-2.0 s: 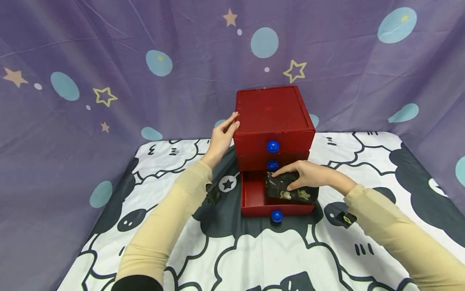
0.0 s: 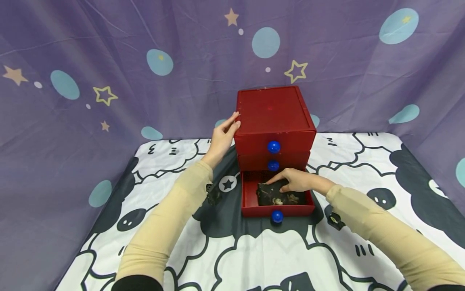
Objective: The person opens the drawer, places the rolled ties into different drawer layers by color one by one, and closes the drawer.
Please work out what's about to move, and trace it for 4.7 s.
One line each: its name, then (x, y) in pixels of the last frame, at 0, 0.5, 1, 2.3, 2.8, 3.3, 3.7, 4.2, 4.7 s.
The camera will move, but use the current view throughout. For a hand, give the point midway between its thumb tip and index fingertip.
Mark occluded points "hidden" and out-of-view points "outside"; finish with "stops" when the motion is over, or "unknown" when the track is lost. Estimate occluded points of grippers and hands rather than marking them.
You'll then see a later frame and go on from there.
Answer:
right hand: (268, 189) (269, 186) (268, 186) (277, 205) (278, 214) (275, 217) (273, 218) stops

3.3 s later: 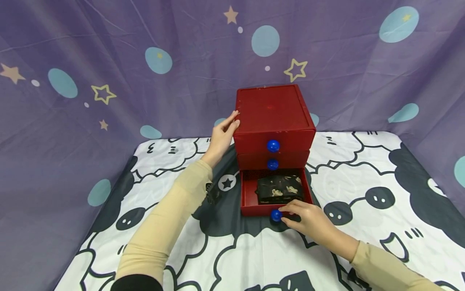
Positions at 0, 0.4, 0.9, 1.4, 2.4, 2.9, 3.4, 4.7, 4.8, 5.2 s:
black folded tie with gold pattern: (280, 189) (280, 189) (280, 189) (280, 189) (279, 185) (279, 179) (278, 174) hidden hidden hidden
red drawer with blue knob: (277, 205) (277, 205) (277, 205) (277, 205) (276, 201) (275, 195) (274, 187) (272, 177) stops
right hand: (275, 216) (272, 217) (270, 217) (269, 216) (269, 211) (267, 204) (267, 196) (265, 184) stops

